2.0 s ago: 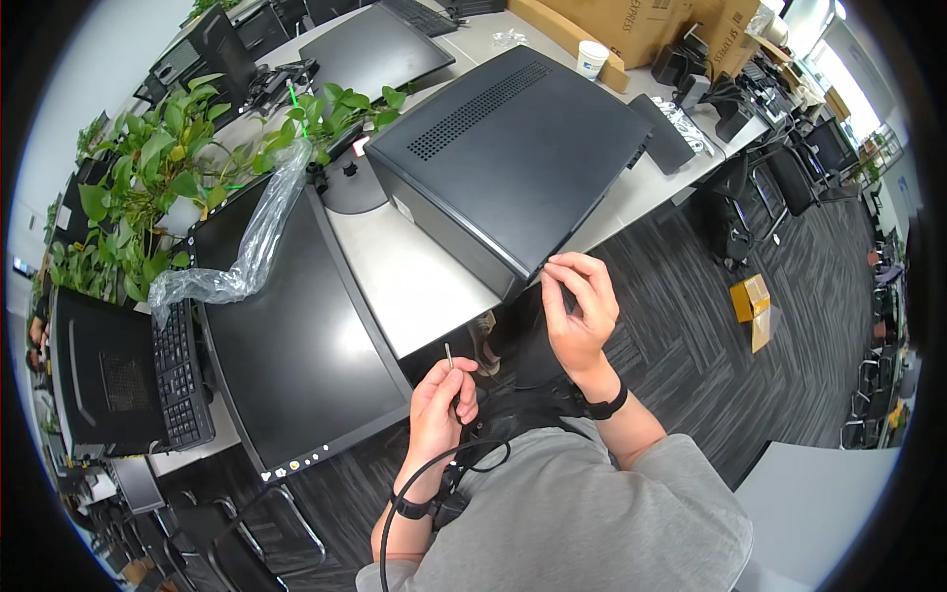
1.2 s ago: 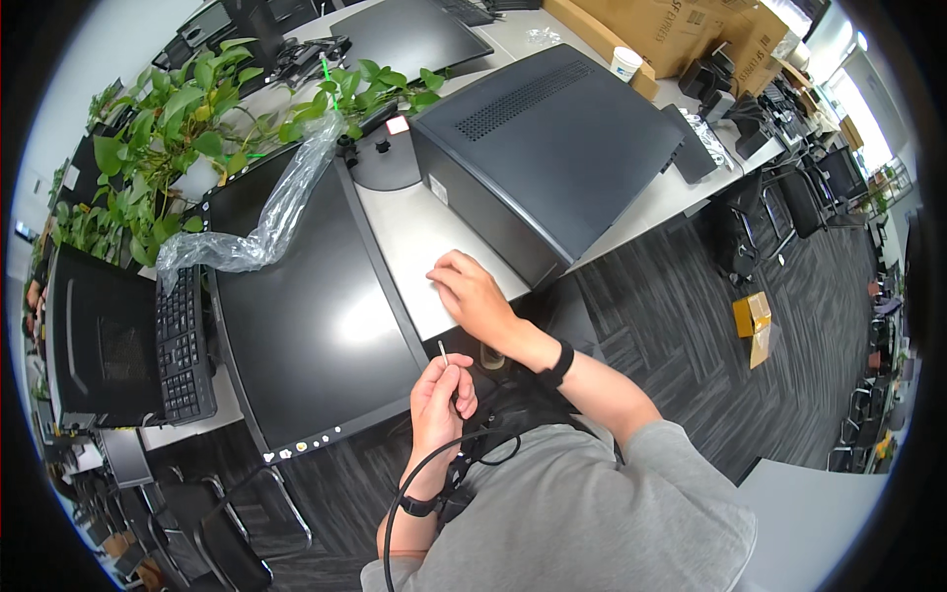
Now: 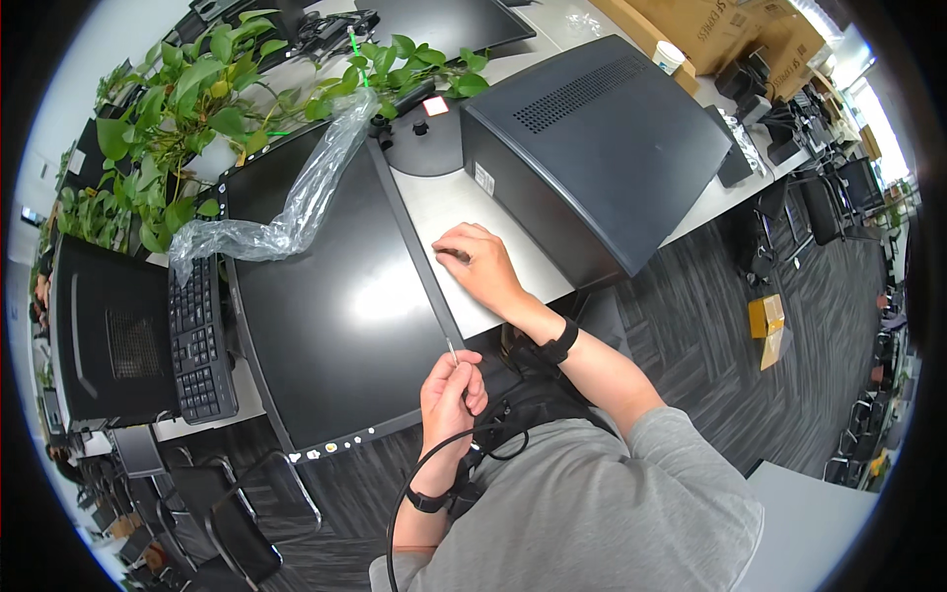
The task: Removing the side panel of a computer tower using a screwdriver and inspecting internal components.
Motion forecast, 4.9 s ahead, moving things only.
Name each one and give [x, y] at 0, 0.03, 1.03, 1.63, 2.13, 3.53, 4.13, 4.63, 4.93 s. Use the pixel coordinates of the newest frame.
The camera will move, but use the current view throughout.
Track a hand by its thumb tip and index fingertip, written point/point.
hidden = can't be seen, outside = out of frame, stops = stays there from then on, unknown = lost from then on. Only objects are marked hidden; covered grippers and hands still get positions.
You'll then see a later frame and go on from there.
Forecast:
black-handled screwdriver: [456, 361] [457, 361] [583, 348] [557, 300] [549, 288] [734, 245] [721, 262] [680, 284] [739, 257]
black vented side panel: [607, 141] [607, 141] [607, 141] [610, 145] [629, 145] [613, 142] stops
black computer tower: [589, 166] [589, 166] [589, 166] [596, 163] [617, 161] [603, 160] stops
left hand: [462, 361]/[477, 358] [463, 361]/[478, 358] [601, 330]/[600, 316] [590, 286]/[540, 236] [578, 268]/[543, 226] [690, 277]/[692, 256] [635, 284]/[631, 267] [634, 284]/[631, 271] [732, 266]/[727, 253]
right hand: [442, 256]/[437, 247] [442, 256]/[437, 247] [703, 237]/[709, 222] [739, 171]/[714, 158] [748, 212]/[737, 200] [734, 258]/[734, 249] [728, 277]/[714, 270] [690, 303]/[682, 288] [743, 279]/[739, 265]

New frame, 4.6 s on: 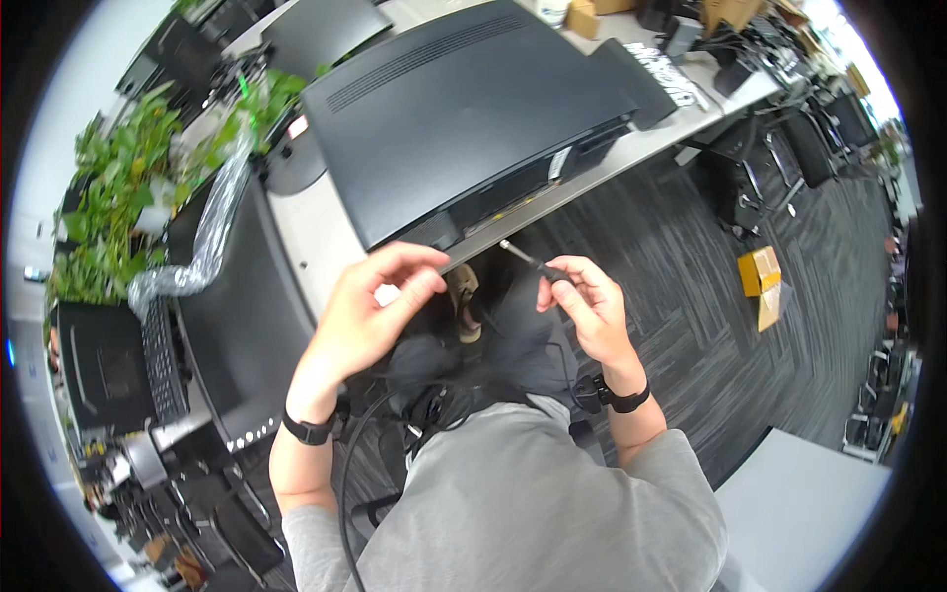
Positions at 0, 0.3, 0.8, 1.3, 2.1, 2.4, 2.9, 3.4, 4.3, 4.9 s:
black-handled screwdriver: [539, 265] [635, 217] [642, 164] [644, 160] [638, 184] [572, 221] [343, 272] [345, 288] [367, 329] [353, 315]
small black thumbscrew: [676, 129] [676, 129] [676, 129] [676, 129] [647, 115] [639, 112] [625, 108] [620, 106] [616, 109] [625, 111]
left hand: [433, 279]/[441, 262] [606, 233]/[608, 215] [634, 154]/[645, 158] [634, 148]/[643, 156] [633, 166]/[646, 175] [569, 208]/[588, 227] [324, 268]/[355, 275] [333, 286]/[361, 294] [355, 312]/[377, 320] [347, 318]/[370, 318]
right hand: [554, 287]/[544, 269] [643, 246]/[638, 228] [653, 188]/[643, 184] [664, 177]/[643, 181] [681, 163]/[674, 154] [620, 123]/[617, 132] [610, 125]/[617, 120] [619, 116]/[627, 112] [624, 120]/[629, 112] [633, 115]/[638, 106]

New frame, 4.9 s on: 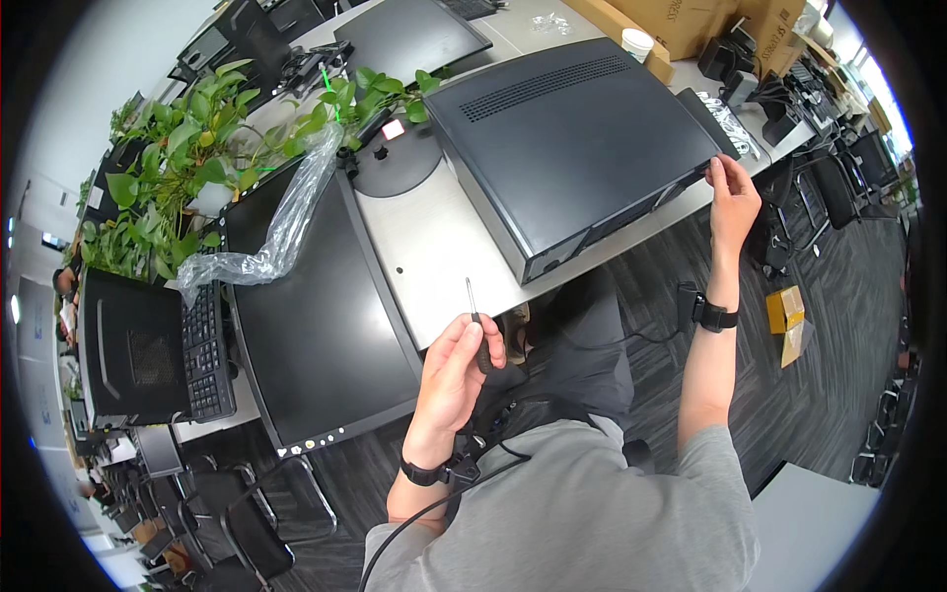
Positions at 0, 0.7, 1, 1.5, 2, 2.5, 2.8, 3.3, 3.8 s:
black-handled screwdriver: [476, 323] [468, 337] [474, 337] [466, 339] [480, 332] [442, 349] [375, 382] [357, 387] [370, 380]
small black thumbscrew: [713, 161] [715, 159] [713, 161] [713, 161] [719, 164] [606, 197] [527, 223] [410, 266] [403, 274]
left hand: [470, 326]/[493, 328] [464, 336]/[487, 338] [469, 336]/[489, 341] [460, 341]/[481, 344] [472, 336]/[489, 342] [446, 350]/[464, 356] [388, 379]/[407, 378] [376, 384]/[395, 385] [390, 383]/[406, 377]
right hand: [711, 163]/[714, 155] [715, 162]/[720, 151] [713, 164]/[718, 156] [716, 166]/[719, 157] [718, 168]/[723, 159] [531, 349]/[530, 341] [425, 285]/[424, 279] [414, 274]/[409, 257] [421, 294]/[418, 275]

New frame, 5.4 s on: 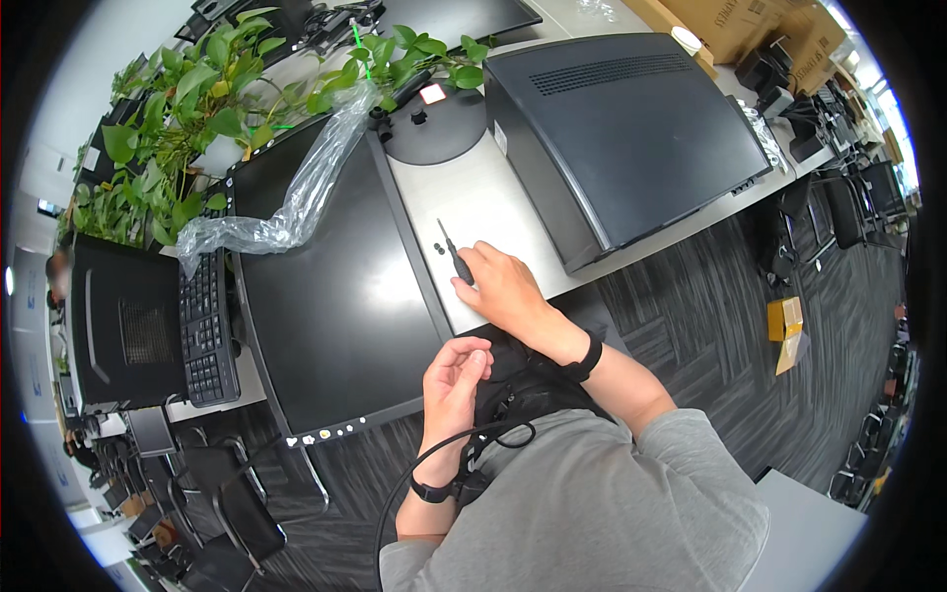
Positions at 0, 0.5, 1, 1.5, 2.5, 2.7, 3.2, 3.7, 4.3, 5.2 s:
black vented side panel: [632, 130] [632, 130] [632, 130] [632, 130] [645, 151] [647, 152] [641, 142] [682, 126] [418, 114] [321, 295]
black computer tower: [617, 152] [617, 152] [617, 152] [617, 152] [631, 166] [634, 167] [634, 160] stops
left hand: [480, 351]/[485, 343] [485, 351]/[489, 343] [490, 355]/[495, 347] [479, 377]/[478, 358] [510, 88]/[473, 98] [518, 131]/[474, 140] [590, 226]/[566, 145] [560, 159]/[533, 104] [290, 398]/[316, 357] [301, 408]/[307, 404]
right hand: [459, 281]/[464, 259] [460, 292]/[467, 267] [457, 291]/[467, 277] [540, 338]/[538, 315] [711, 238]/[697, 218] [733, 214]/[699, 199] [706, 175]/[704, 156] [773, 140]/[760, 121] [583, 247]/[593, 150] [428, 389]/[412, 336]

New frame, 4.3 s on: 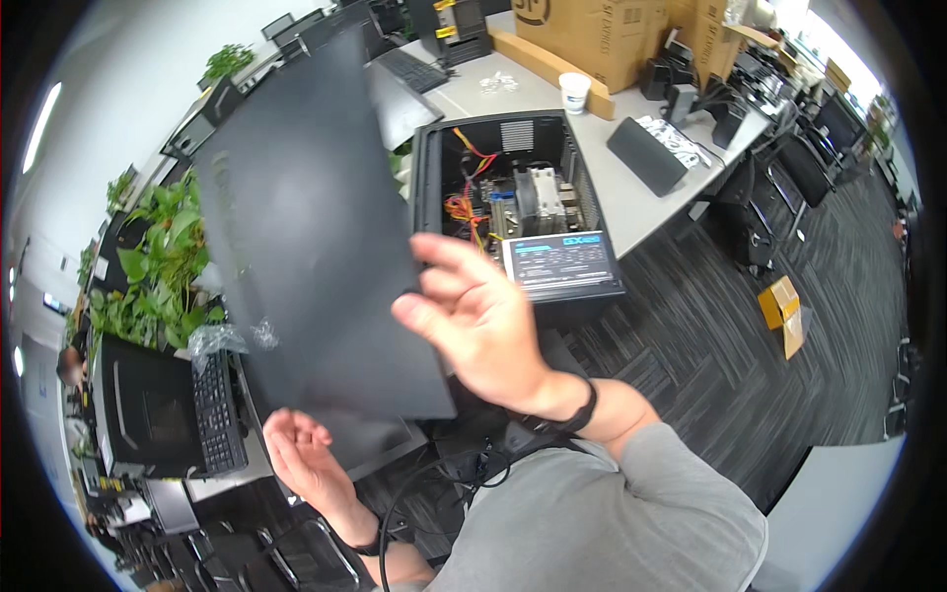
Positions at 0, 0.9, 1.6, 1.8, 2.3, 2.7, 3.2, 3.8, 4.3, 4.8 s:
black vented side panel: [318, 244] [302, 380] stops
black computer tower: [513, 219] [513, 219] [514, 234] [509, 238] [528, 255] [529, 253] [526, 271] [522, 268] stops
left hand: [269, 439]/[287, 414] [297, 472]/[304, 471] [430, 355]/[384, 327] [456, 328]/[398, 308] [448, 293]/[374, 283] [425, 281]/[375, 262] [426, 279]/[375, 267] [431, 270]/[375, 272] [434, 273]/[376, 267] [436, 275]/[376, 264]
right hand: [402, 310]/[410, 242] [385, 441]/[368, 402] [575, 94]/[571, 90] [573, 93]/[556, 107] [654, 141]/[633, 141] [646, 160]/[646, 130] [559, 210]/[564, 210] [556, 217]/[567, 220] [558, 216]/[567, 219] [562, 213]/[567, 218]

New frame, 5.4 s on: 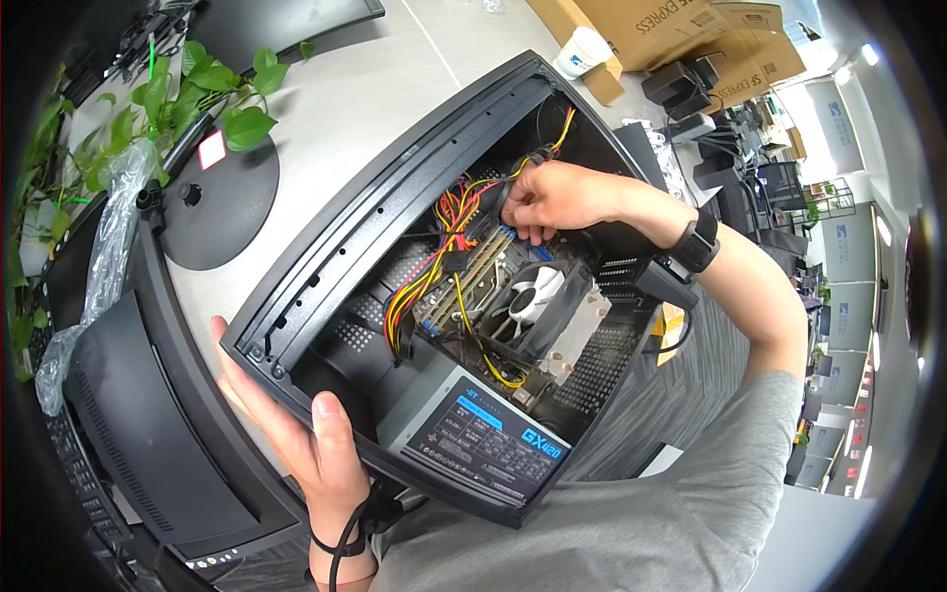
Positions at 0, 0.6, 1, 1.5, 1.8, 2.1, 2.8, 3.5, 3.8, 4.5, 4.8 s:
black-handled screwdriver: hidden hidden hidden hidden hidden hidden [252, 403] [238, 433] [310, 503] [518, 519] [591, 458]
black computer tower: [444, 289] [446, 291] [448, 290] [449, 287] [451, 272] [442, 266] [454, 265] [457, 248] stops
left hand: [328, 390]/[215, 329] [329, 388]/[217, 326] [329, 385]/[219, 324] [323, 376]/[219, 316] [305, 365]/[217, 309] [298, 352]/[218, 302] [276, 415]/[245, 410] [245, 442]/[234, 425] [328, 522]/[312, 493] [500, 514]/[498, 501] [503, 463]/[516, 463]
right hand: [511, 222]/[515, 231] [512, 223]/[518, 226] [514, 219]/[520, 223] [543, 235]/[539, 226] [651, 258]/[630, 202] [695, 336]/[694, 271] [649, 287]/[643, 243] [625, 331]/[652, 298] [584, 409]/[606, 393] [516, 509]/[535, 500] [576, 462]/[594, 445]

